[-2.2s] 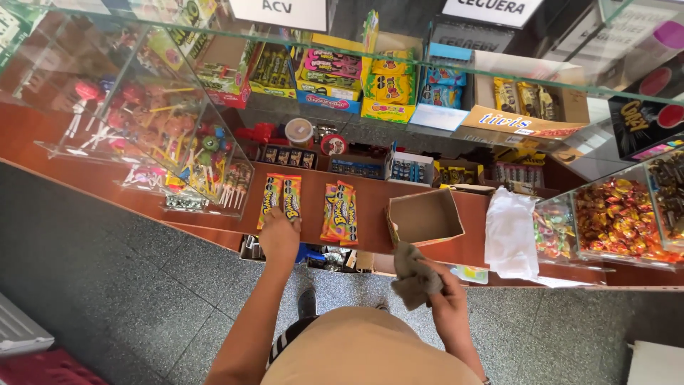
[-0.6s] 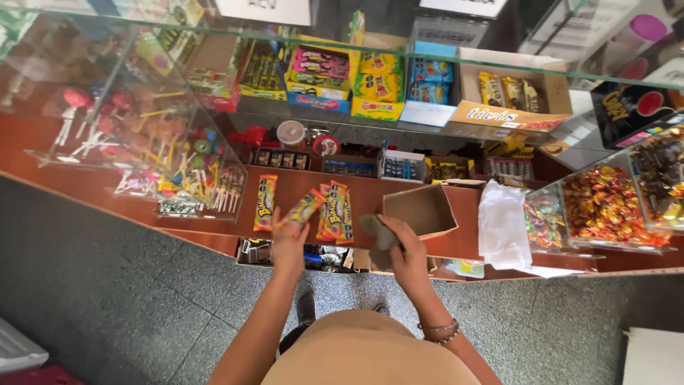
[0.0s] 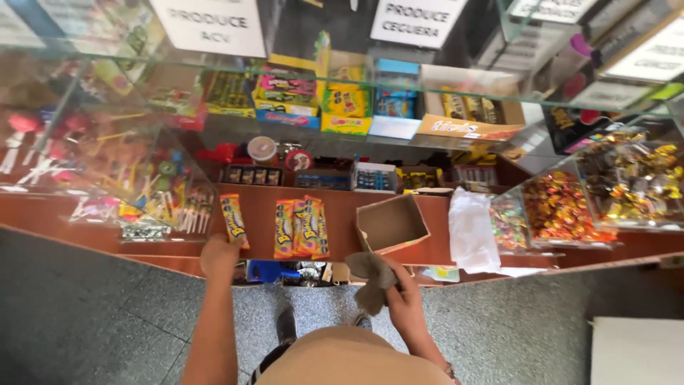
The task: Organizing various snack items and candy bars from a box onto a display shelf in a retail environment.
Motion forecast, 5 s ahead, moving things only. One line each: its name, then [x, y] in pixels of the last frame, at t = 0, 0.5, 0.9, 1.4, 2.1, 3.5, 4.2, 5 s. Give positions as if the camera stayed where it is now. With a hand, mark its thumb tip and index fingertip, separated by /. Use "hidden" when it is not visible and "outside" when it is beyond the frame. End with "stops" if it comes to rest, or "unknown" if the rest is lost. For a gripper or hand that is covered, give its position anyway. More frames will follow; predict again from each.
gray-brown cloth: [371, 280] [363, 250] [304, 232] [330, 253] [361, 232] [229, 234] stops
orange Bubbaloo candy pack: [234, 220] [264, 214] [281, 243] [308, 256] [266, 233] [322, 259] [397, 245] [383, 221]
left hand: [242, 238]/[228, 244] [255, 237]/[253, 221] [259, 251]/[279, 235] [285, 257]/[298, 243] [253, 262]/[251, 249] [303, 259]/[312, 247] [372, 236]/[373, 222] [361, 248]/[361, 226]
right hand: [388, 283]/[379, 257] [371, 266]/[361, 246] [316, 247]/[289, 235] [330, 230]/[325, 216] [355, 219]/[364, 208] [371, 262]/[359, 259] [423, 262]/[427, 261] [401, 217]/[407, 202]

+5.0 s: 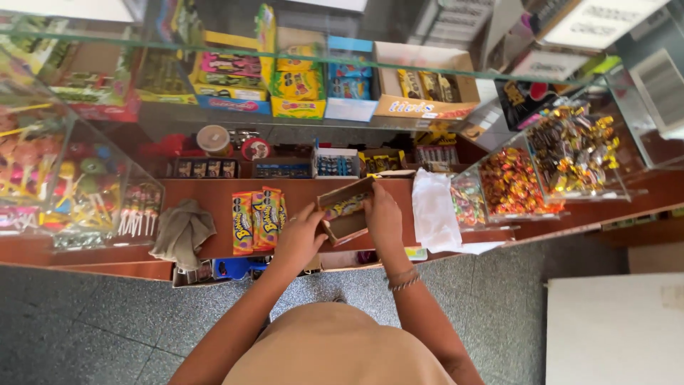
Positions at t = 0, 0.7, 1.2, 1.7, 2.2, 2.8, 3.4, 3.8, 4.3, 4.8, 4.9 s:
orange Bubbaloo candy pack: [270, 216] [270, 216] [274, 213] [333, 246] [329, 241] [362, 224] [355, 222] [356, 218] [349, 221] [352, 215] [351, 215]
left hand: [327, 236]/[325, 213] [327, 235]/[327, 212] [282, 229]/[269, 228] [335, 275]/[333, 248] [305, 249]/[303, 236] [286, 228]/[289, 217] [276, 240]/[280, 232] [281, 246]/[289, 241] [337, 263]/[345, 251] [343, 243]/[347, 235] [343, 243]/[348, 235]
right hand: [365, 201]/[371, 186] [340, 223]/[334, 208] [338, 227]/[334, 221] [316, 247]/[312, 232] [361, 237]/[353, 247] [390, 217]/[385, 208] [373, 214]/[378, 208] [343, 227]/[354, 228] [353, 221]/[352, 212] [367, 221]/[365, 224] [359, 219]/[357, 215]

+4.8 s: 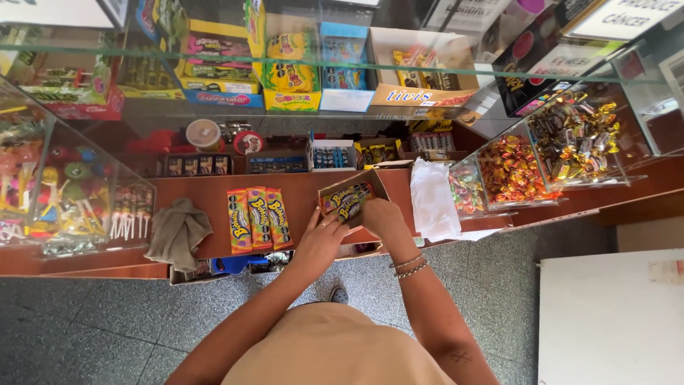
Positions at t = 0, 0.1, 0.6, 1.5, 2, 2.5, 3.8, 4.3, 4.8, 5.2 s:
orange Bubbaloo candy pack: [238, 220] [238, 220] [238, 220] [238, 220] [233, 209] [336, 278] [367, 215] [362, 218] stops
orange Bubbaloo candy pack: [259, 218] [259, 218] [259, 218] [259, 218] [259, 218] [259, 218] [259, 218] [259, 218] [259, 215] [344, 254]
orange Bubbaloo candy pack: [351, 209] [350, 209] [347, 216] [361, 226] stops
left hand: [343, 237]/[346, 229] [343, 237]/[347, 229] [342, 236]/[349, 228] [300, 219]/[291, 201] [252, 218]/[241, 214] [358, 282]/[354, 288] [354, 217]/[353, 220] [324, 214]/[320, 205] [279, 228]/[263, 221] [347, 284]/[341, 273]
right hand: [366, 213]/[364, 216] [357, 213]/[355, 208] [356, 215]/[353, 215] [365, 210]/[359, 199] [348, 237]/[341, 224] [337, 244]/[335, 252] [386, 219]/[389, 203] [388, 217]/[397, 202] [360, 233]/[363, 208] [318, 253]/[322, 253]

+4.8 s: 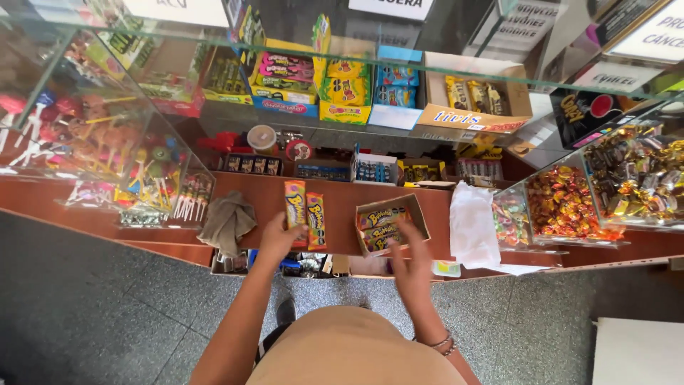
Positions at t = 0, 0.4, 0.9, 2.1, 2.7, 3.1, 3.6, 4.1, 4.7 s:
orange Bubbaloo candy pack: [296, 211] [367, 252] [381, 255] [383, 215] stops
orange Bubbaloo candy pack: [315, 220] [315, 220] [315, 220] [315, 220] [314, 219] [323, 213] [363, 260] [386, 240] [396, 230]
left hand: [313, 228]/[299, 220] [369, 288]/[364, 277] [358, 277]/[361, 260] [339, 260]/[344, 251] [321, 225]/[304, 216] [333, 222]/[324, 208] [365, 284]/[366, 271] [384, 251]/[386, 232] [392, 219]/[396, 215]
right hand: [388, 241]/[394, 217] [345, 254]/[349, 254] [411, 236]/[390, 244] [364, 235]/[376, 218] [372, 229]/[378, 207] [355, 247]/[361, 225] [368, 235]/[363, 240] [402, 223]/[402, 225] [445, 235]/[450, 224]

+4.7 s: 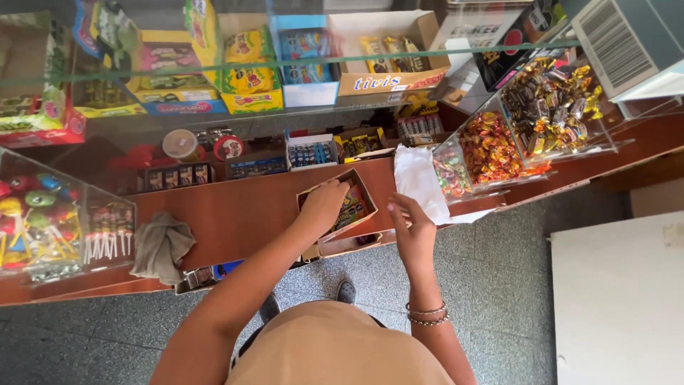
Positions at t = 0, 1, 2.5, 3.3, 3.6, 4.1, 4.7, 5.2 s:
small cardboard Bubbaloo box: [338, 205] [340, 206] [337, 218] [452, 47] [462, 45] [457, 47] [469, 45] [469, 45]
left hand: [340, 199]/[343, 195] [308, 202]/[291, 189] [304, 256]/[289, 172] [305, 196]/[315, 171] [305, 220]/[316, 206] [294, 227]/[304, 218] [301, 216]/[311, 209] [281, 224]/[289, 218]
right hand: [390, 207]/[393, 194] [368, 228]/[377, 222] [381, 255]/[380, 251] [442, 77]/[448, 68] [474, 41]/[477, 33] [459, 53]/[454, 53] outside/[533, 37] outside

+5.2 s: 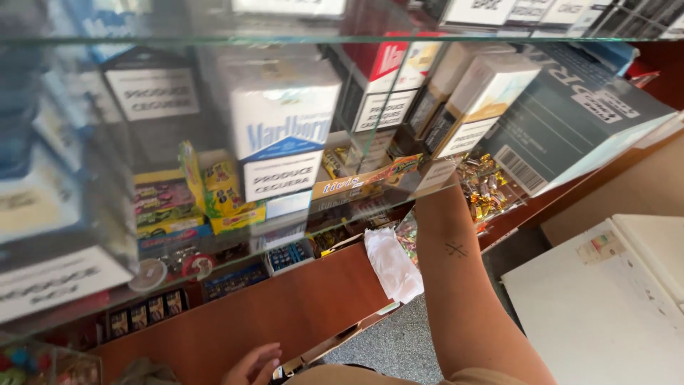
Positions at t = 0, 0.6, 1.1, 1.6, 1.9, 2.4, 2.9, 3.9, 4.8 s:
blue Rompe Muelas candy box: hidden [330, 226] [326, 290] [328, 291] [330, 292] [330, 285] [332, 285] [343, 286] [343, 286]
handful of small wrapped candies: hidden hidden [323, 299] [323, 299] [323, 299] [331, 296] [333, 299] [203, 358] [201, 367]
left hand: [278, 355]/[282, 346] outside/[274, 373] outside [324, 373]/[327, 358] [339, 313]/[345, 298] [330, 309]/[344, 281] [349, 302]/[348, 285] [223, 339]/[210, 334] [212, 373]/[186, 343]
right hand: [418, 95]/[423, 104] [355, 267]/[356, 264] [349, 331]/[341, 333] [367, 327]/[359, 317] [370, 321]/[363, 312] [371, 318]/[366, 311] [373, 316]/[370, 310] [334, 369]/[321, 357] [198, 365]/[190, 338]

